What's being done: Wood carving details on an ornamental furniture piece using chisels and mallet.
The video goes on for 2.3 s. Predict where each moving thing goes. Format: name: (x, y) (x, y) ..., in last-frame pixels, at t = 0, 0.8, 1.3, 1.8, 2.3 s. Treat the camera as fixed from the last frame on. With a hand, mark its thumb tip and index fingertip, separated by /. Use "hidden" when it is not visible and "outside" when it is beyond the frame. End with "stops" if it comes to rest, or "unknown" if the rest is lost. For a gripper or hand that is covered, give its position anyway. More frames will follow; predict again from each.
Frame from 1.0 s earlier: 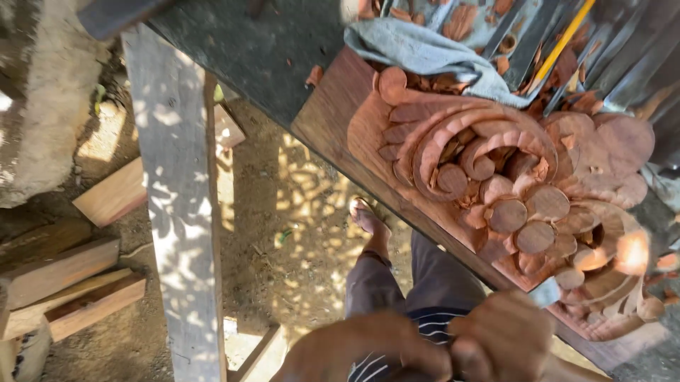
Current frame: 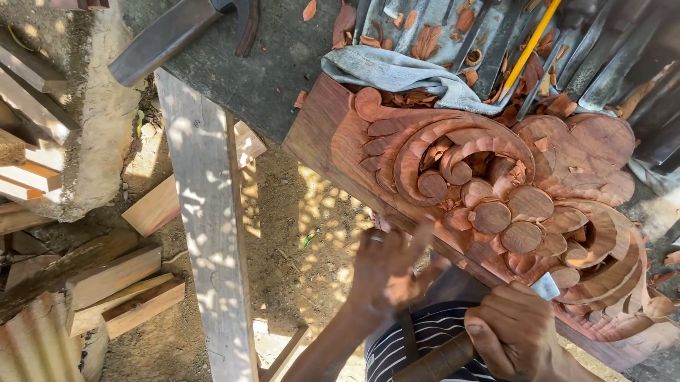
wide chisel with dark wooden handle: (473, 337) (362, 306) (365, 302) (351, 294) (304, 250)
left hand: (441, 260)/(425, 216) (383, 329)/(379, 315) (373, 326)/(376, 312) (323, 374)/(359, 328) (256, 326)/(307, 286)
right hand: (470, 315)/(473, 322) (362, 299)/(372, 292) (357, 283)/(368, 289) (338, 282)/(356, 283) (315, 232)/(324, 239)

